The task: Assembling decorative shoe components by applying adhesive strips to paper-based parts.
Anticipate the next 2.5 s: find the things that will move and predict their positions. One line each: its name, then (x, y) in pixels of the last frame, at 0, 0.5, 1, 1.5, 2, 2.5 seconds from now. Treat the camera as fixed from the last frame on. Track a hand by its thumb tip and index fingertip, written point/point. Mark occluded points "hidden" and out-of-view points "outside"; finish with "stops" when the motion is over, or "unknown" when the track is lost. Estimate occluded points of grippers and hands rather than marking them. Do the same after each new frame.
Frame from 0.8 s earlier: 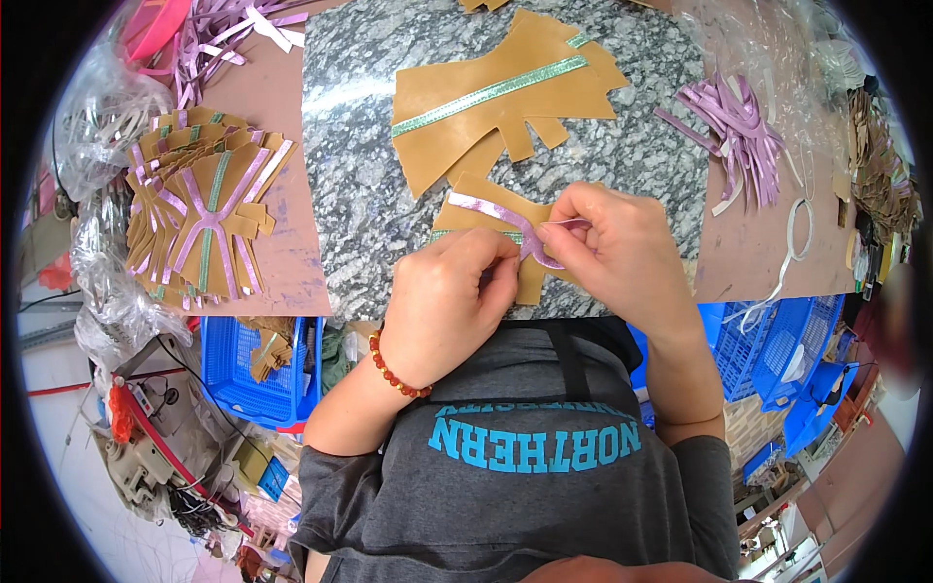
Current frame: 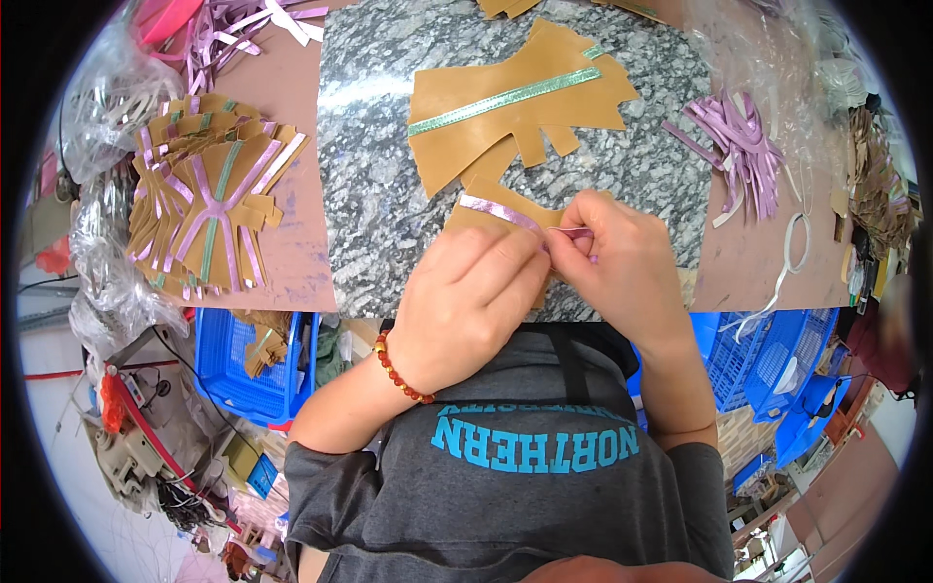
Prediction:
purple X-shaped ribbon strip: (542, 240) (541, 241) (544, 241) (519, 218) (532, 235) (548, 232)
left hand: (510, 282)/(536, 255) (519, 290)/(550, 252) (522, 293)/(546, 252) (531, 290)/(555, 255) (543, 297)/(561, 268) (545, 300)/(560, 255)
right hand: (557, 234)/(574, 232) (601, 243)/(613, 243) (613, 208)/(631, 215) (531, 205)/(526, 189) (505, 201)/(508, 189) (517, 197)/(515, 189)

